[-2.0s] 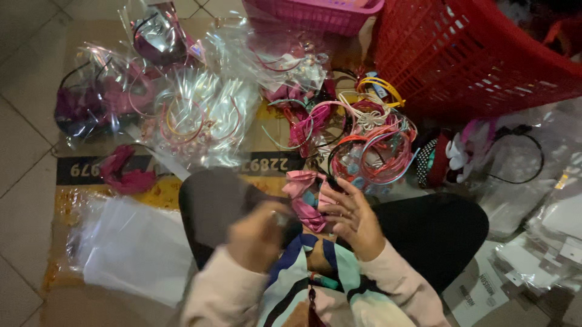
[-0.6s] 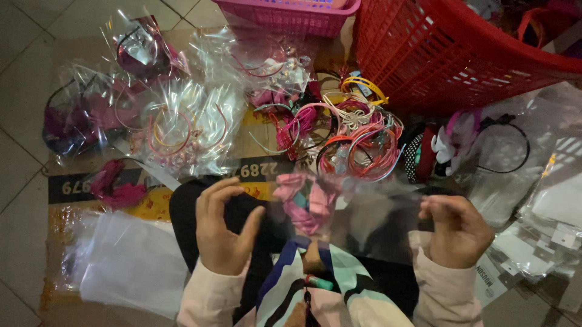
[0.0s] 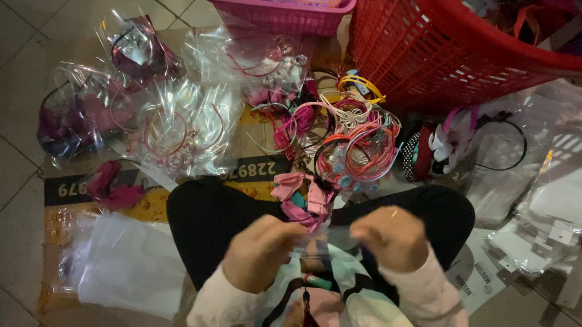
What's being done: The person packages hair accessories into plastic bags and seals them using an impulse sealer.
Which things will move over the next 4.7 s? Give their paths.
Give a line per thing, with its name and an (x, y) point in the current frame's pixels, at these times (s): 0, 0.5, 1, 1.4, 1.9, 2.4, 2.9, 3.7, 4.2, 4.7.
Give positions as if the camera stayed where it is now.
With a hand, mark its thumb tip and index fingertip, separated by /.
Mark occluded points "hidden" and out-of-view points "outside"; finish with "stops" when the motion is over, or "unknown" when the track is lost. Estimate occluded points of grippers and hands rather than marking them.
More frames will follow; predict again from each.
light blue headband with round charms: (352, 164) (352, 164) (350, 163) (343, 161) (436, 152) (411, 177) (359, 246) (323, 190) (350, 175) (380, 201)
clear plastic bag: (326, 240) (247, 198) (253, 197) (239, 210) (256, 214) (260, 191) (295, 225) (297, 238) (300, 226) (326, 227)
left hand: (298, 238)/(302, 233) (209, 211)/(212, 216) (202, 212)/(200, 231) (194, 220)/(194, 242) (220, 219)/(217, 226) (250, 213)/(249, 213) (315, 272)/(307, 214) (289, 213)/(296, 215) (308, 217)/(289, 192) (330, 268)/(323, 264)
right hand: (361, 228)/(359, 227) (356, 174)/(357, 169) (353, 186)/(353, 173) (354, 183)/(353, 172) (448, 169)/(424, 151) (426, 174)/(412, 166) (366, 229)/(344, 234) (381, 205)/(367, 184) (414, 194)/(394, 181) (444, 200)/(432, 184)

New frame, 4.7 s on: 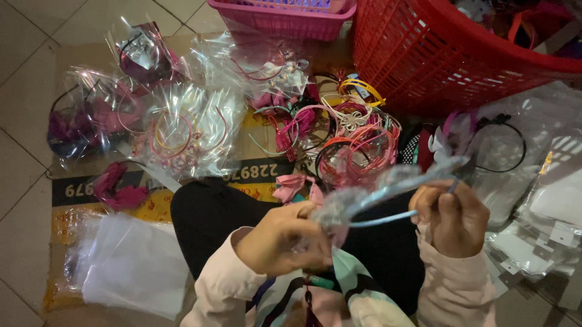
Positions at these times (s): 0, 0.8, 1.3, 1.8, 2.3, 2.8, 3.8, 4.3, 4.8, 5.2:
light blue headband with round charms: (382, 193) (381, 251) (351, 261) (344, 211) (339, 174) (325, 190) (165, 142) stops
clear plastic bag: (329, 223) (349, 239) (351, 248) (299, 246) (367, 187) (349, 202) (168, 135) stops
clear plastic bag: hidden hidden hidden hidden hidden hidden hidden hidden (134, 260) (122, 217)
left hand: (333, 262)/(326, 259) (310, 286)/(313, 281) (352, 294)/(353, 290) (380, 308)/(379, 305) (274, 167)/(255, 131) (291, 154)/(301, 157) (158, 178)/(148, 172) (170, 251)/(135, 260) (159, 271)/(142, 268) (137, 248)/(119, 235)
right hand: (445, 197)/(433, 181) (456, 234)/(435, 217) (358, 272)/(363, 267) (400, 246)/(392, 254) (395, 206)/(378, 203) (373, 216)/(357, 214) (390, 170)/(384, 167) (377, 175)/(373, 169) (379, 177)/(374, 172) (363, 196)/(358, 191)

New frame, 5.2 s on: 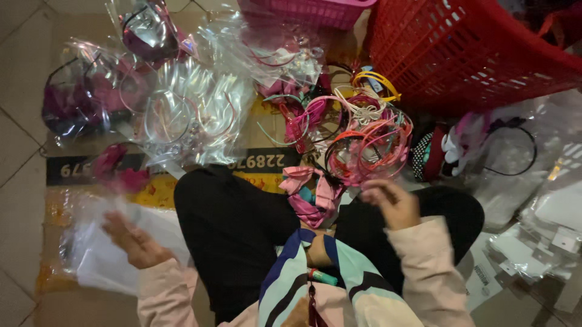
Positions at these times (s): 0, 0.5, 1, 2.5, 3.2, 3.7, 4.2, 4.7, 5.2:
hot pink headband with round charms: hidden hidden hidden (381, 157) (365, 159) (369, 157) (392, 160) (366, 191) (361, 201)
clear plastic bag: (123, 200) (341, 218) (350, 238) (344, 240) (288, 211) (296, 201) (297, 202) (333, 238) (339, 221)
left hand: (137, 232)/(120, 217) (350, 260)/(348, 215) (326, 228)/(329, 224) (330, 242)/(339, 240) (251, 212)/(253, 209) (284, 217)/(272, 227) (279, 218)/(281, 216) (334, 199)/(341, 200) (331, 212)/(333, 211)
right hand: (372, 191)/(367, 185) (365, 206)/(354, 203) (373, 226)/(374, 224) (368, 239)/(366, 235) (353, 174)/(361, 171) (347, 167)/(357, 171) (380, 169)/(383, 167) (361, 226)/(371, 219) (418, 187)/(409, 164)

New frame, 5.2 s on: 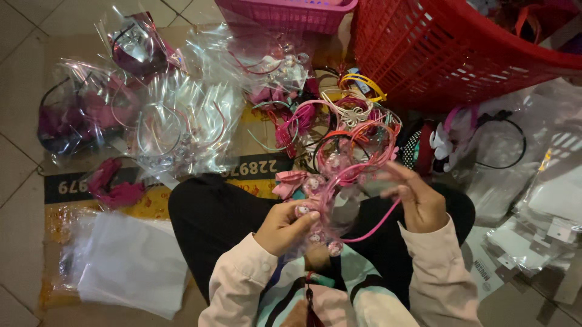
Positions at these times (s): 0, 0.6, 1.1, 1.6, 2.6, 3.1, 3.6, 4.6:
hot pink headband with round charms: (346, 202) (351, 170) (354, 173) (400, 189) (369, 240) (295, 243) (335, 185) (292, 193)
clear plastic bag: (327, 223) (320, 218) (319, 221) (335, 204) (365, 237) (295, 246) (353, 194) (316, 201)
left hand: (319, 215)/(321, 213) (324, 209)/(323, 202) (327, 214)/(324, 211) (320, 234)/(328, 228) (358, 273)/(356, 271) (394, 295)/(403, 296) (276, 157)/(277, 128) (259, 180)/(259, 176)
right hand: (402, 185)/(393, 163) (424, 178)/(407, 177) (417, 178)/(395, 176) (476, 198)/(451, 190) (378, 260)/(371, 252) (354, 261)/(344, 239) (388, 210)/(374, 214) (384, 211)/(363, 195)

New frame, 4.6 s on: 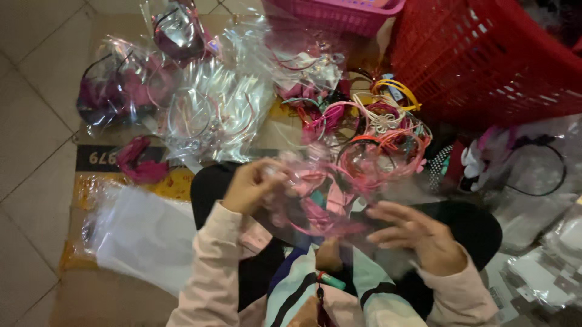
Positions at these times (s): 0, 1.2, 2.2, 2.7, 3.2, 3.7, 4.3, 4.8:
hot pink headband with round charms: (314, 193) (200, 123) stops
clear plastic bag: (336, 204) (204, 109) stops
left hand: (284, 176)/(286, 172) (182, 228)/(149, 233) (184, 228)/(153, 228) (205, 248)/(192, 231) (189, 251)/(188, 250) (196, 256)/(191, 254) (195, 255)/(191, 250) (191, 250)/(190, 247)
right hand: (409, 224)/(388, 205) (383, 176)/(378, 170) (381, 177)/(377, 172) stops

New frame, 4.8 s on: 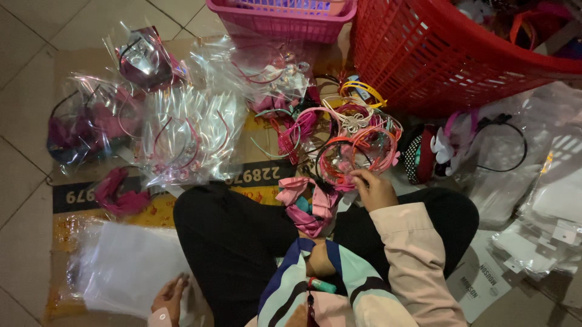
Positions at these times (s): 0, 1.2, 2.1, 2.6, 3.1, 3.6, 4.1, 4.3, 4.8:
light pink headband with round charms: hidden (359, 166) (359, 166) (361, 166) (401, 152) (352, 224) (311, 164) (315, 170) (355, 172)
clear plastic bag: (136, 270) (324, 241) (334, 244) (272, 236) (243, 226) (307, 209) (308, 223) (313, 228) (295, 233)
left hand: (182, 279)/(181, 276) (297, 263)/(299, 258) (279, 267)/(272, 267) (235, 249)/(229, 258) (231, 236)/(228, 238) (318, 220)/(317, 213) (297, 199)/(305, 212) (312, 203)/(320, 218) (332, 252)/(326, 235)
right hand: (354, 180)/(352, 175) (341, 257)/(344, 252) (396, 218)/(383, 224) (365, 183)/(361, 172) (401, 169)/(396, 162) (381, 218)/(359, 217) (360, 200)/(354, 180) (358, 201)/(358, 179) (405, 199)/(393, 184)

